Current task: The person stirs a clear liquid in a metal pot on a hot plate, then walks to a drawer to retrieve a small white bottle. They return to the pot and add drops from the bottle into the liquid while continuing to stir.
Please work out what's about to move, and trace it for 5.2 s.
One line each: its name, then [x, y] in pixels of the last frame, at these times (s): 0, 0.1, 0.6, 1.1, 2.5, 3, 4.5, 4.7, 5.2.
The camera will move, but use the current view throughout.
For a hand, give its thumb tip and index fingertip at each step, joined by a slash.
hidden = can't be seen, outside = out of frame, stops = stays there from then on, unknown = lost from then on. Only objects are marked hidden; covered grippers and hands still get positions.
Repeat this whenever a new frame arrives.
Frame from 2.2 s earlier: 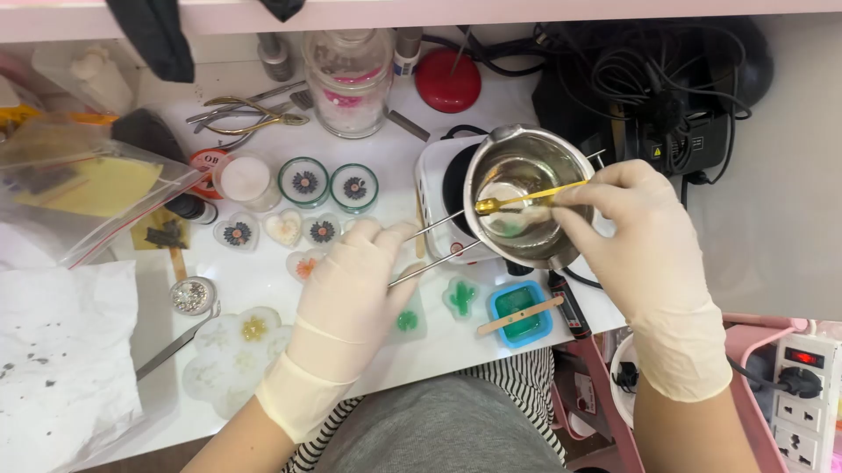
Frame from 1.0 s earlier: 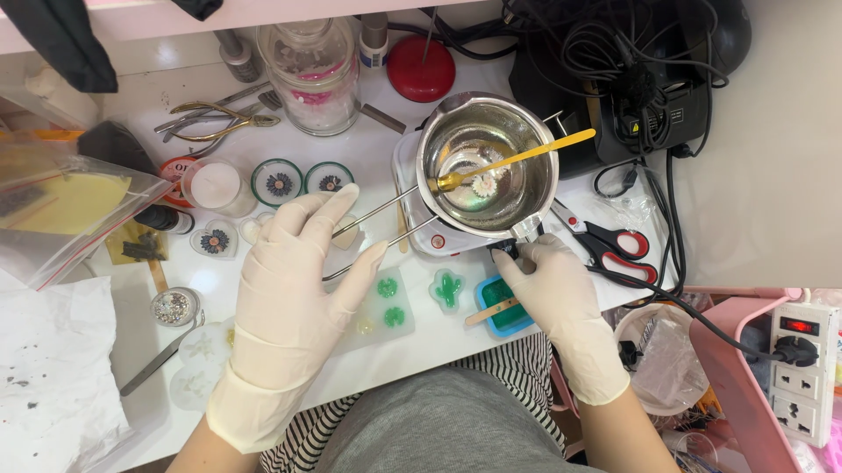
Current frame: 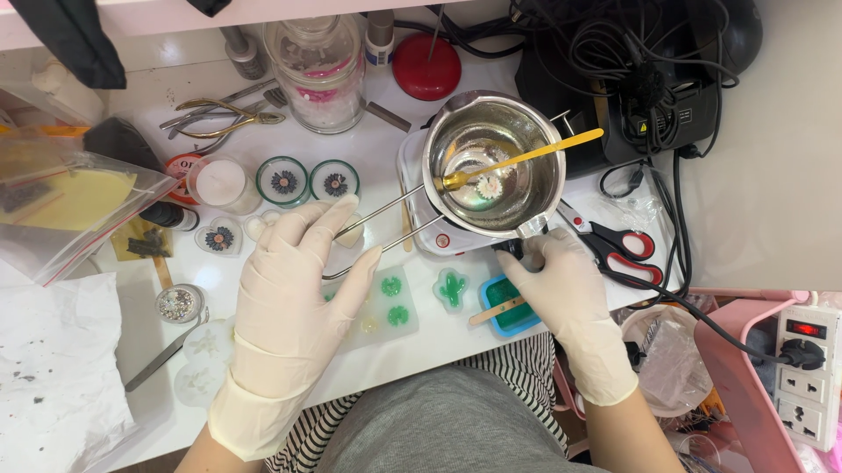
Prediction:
small white daisy piece: hidden hidden hidden hidden hidden hidden [260, 254] [387, 219] [456, 199]
left hand: [372, 261]/[346, 205] [373, 260]/[347, 204] [285, 241]/[262, 194] [224, 257]/[217, 248] [275, 236]/[261, 226] [272, 236]/[254, 221] [271, 274]/[235, 271] [395, 236]/[378, 205] [489, 205]/[487, 200]
right hand: [499, 261]/[529, 258] [506, 258]/[527, 252] [494, 271]/[526, 252] [512, 257]/[531, 247] [295, 251]/[291, 234] [294, 249]/[284, 218] [398, 372]/[382, 352] [529, 347]/[509, 329] [628, 213]/[607, 206]

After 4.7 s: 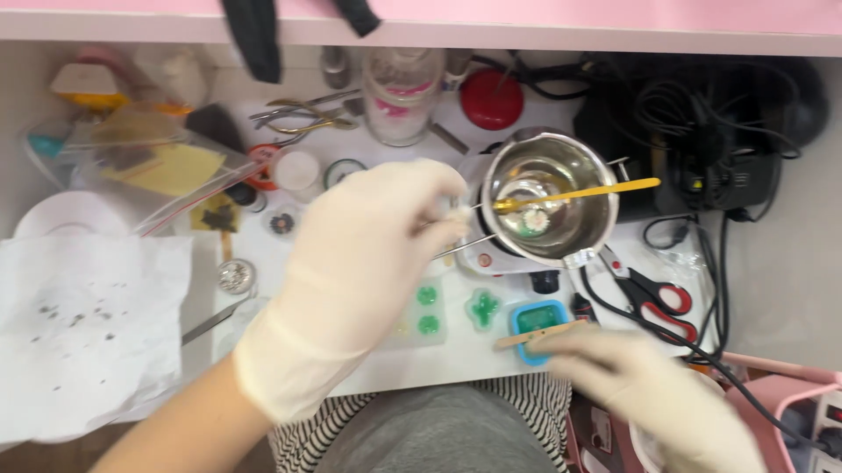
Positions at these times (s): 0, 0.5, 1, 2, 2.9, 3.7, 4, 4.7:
long gold stirring spoon: [579, 193] [579, 193] [579, 193] [579, 193] [579, 193] [571, 204] [607, 216] [583, 205]
small white daisy piece: [459, 210] [514, 208] [550, 207] [550, 207] [550, 207] hidden hidden hidden
left hand: [464, 226]/[454, 197] [538, 223]/[536, 218] [491, 220]/[450, 206] [455, 259]/[437, 219] [462, 271]/[455, 222] [452, 261]/[449, 216] [456, 257]/[440, 215] [447, 258]/[438, 213]
right hand: [557, 364]/[538, 345] [672, 251]/[651, 242] [571, 296]/[577, 278] [572, 287]/[570, 277] [665, 197]/[668, 182] [605, 205]/[614, 175] [654, 182]/[636, 190] [619, 194]/[600, 194]

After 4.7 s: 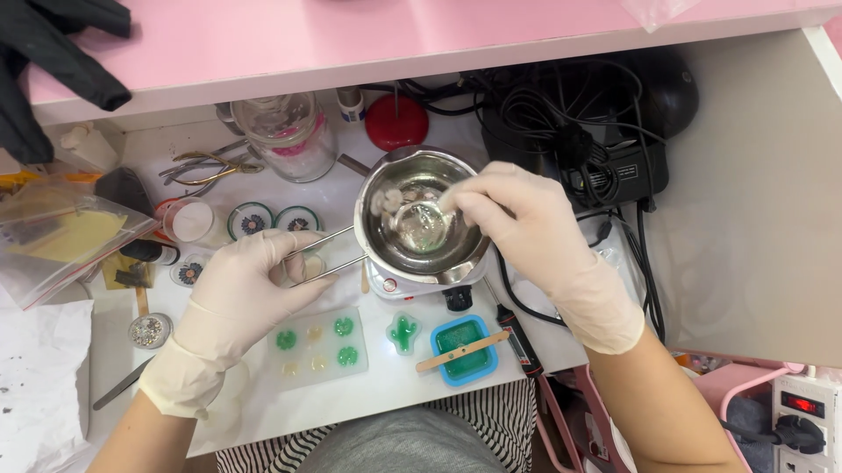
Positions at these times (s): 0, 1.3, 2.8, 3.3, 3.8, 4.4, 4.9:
long gold stirring spoon: [447, 214] [431, 226] [454, 225] [445, 219] [440, 237] [430, 219] [472, 204]
right hand: [462, 200]/[449, 203] [478, 213]/[467, 211] [492, 222]/[483, 220] [477, 228]/[471, 222] [457, 256]/[447, 239] [464, 243]/[458, 233] [511, 192]/[500, 190]

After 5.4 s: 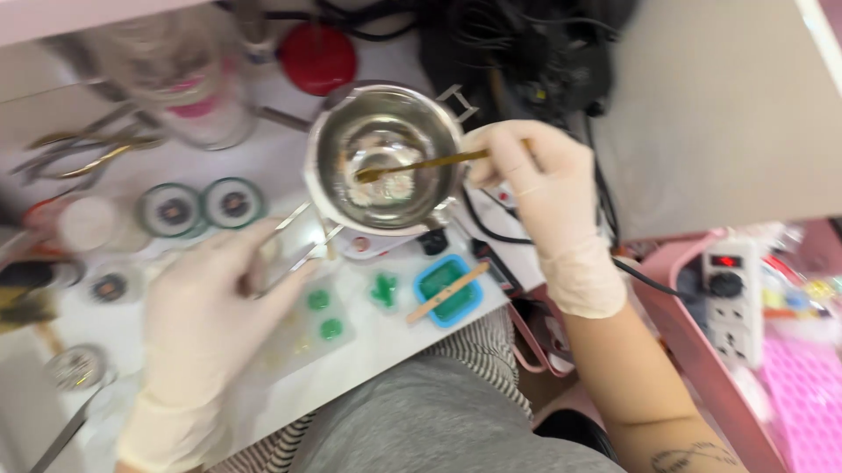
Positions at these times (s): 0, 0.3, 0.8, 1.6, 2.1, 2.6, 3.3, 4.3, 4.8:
steel melting pot with wire handle: [385, 159] [373, 158] [357, 163] [398, 166] stops
long gold stirring spoon: [434, 162] [418, 155] [411, 160] [449, 157] [449, 177] [448, 194] [400, 186] [422, 193] [409, 191]
left hand: [316, 275]/[288, 230] [299, 271]/[269, 224] [282, 274]/[257, 222] [327, 274]/[298, 235] stops
right hand: [493, 134]/[471, 142] [455, 159]/[442, 149] [430, 178]/[422, 168] [492, 140]/[476, 145] [488, 164]/[489, 163] [485, 165]/[485, 168] [446, 195]/[441, 185] [451, 187]/[449, 179] [436, 193]/[430, 185]

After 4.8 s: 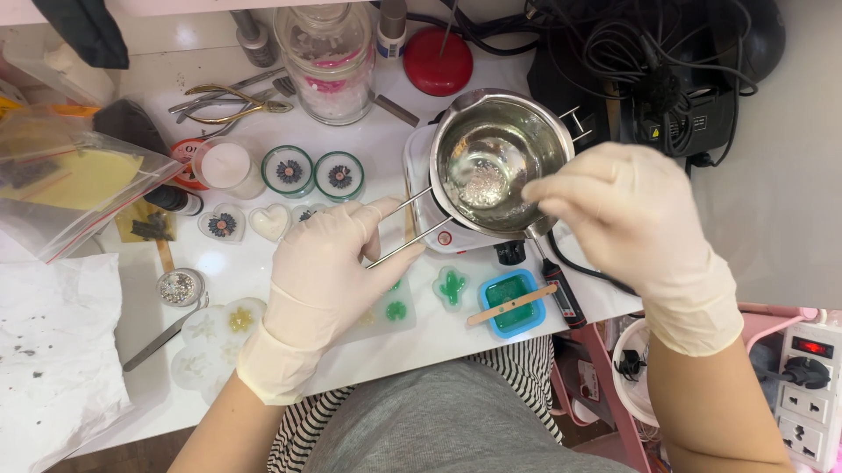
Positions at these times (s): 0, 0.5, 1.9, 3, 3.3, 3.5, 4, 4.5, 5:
long gold stirring spoon: [513, 194] [513, 209] [542, 180] [508, 202] [514, 209] [519, 211] [516, 208] [526, 208] [525, 205]
right hand: [538, 202]/[535, 193] [539, 211]/[540, 204] [578, 183]/[579, 176] [547, 220]/[549, 206] [541, 223]/[539, 208] [552, 225]/[554, 215] [549, 224]/[552, 215] [561, 213]/[559, 204] [554, 206]/[560, 200]

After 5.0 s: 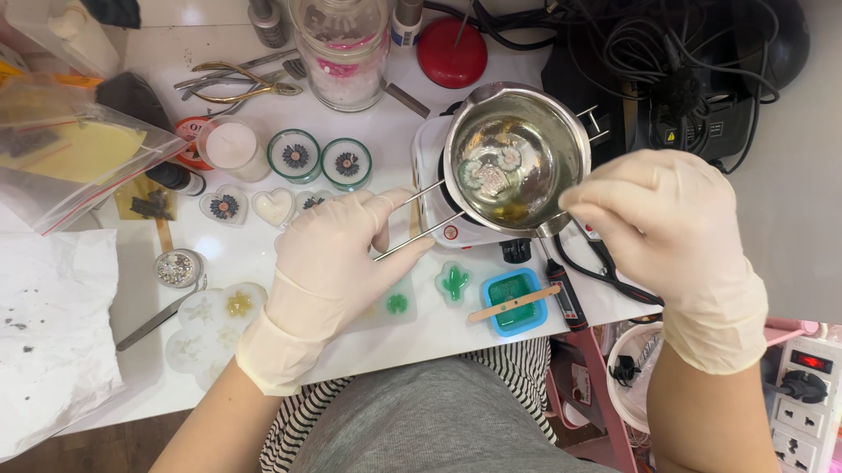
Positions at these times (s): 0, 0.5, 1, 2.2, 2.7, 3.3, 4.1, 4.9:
steel melting pot with wire handle: [517, 160] [519, 162] [519, 163] [524, 169] [523, 171] [529, 171] stops
long gold stirring spoon: [539, 202] [547, 176] [555, 194] [575, 169] [589, 178] [562, 198] [553, 217] [558, 216]
left hand: [421, 245]/[408, 198] [424, 247]/[411, 200] [422, 248]/[412, 201] [429, 255]/[414, 205] [427, 257]/[413, 209] [432, 257]/[420, 207] [436, 255]/[421, 207] [443, 255]/[425, 205]
right hand: [570, 205]/[576, 199] [594, 171]/[584, 173] [606, 185]/[595, 193] [652, 144]/[621, 155] [646, 160]/[631, 163] [625, 170]/[602, 182] [634, 203]/[607, 214] [638, 203]/[611, 215]

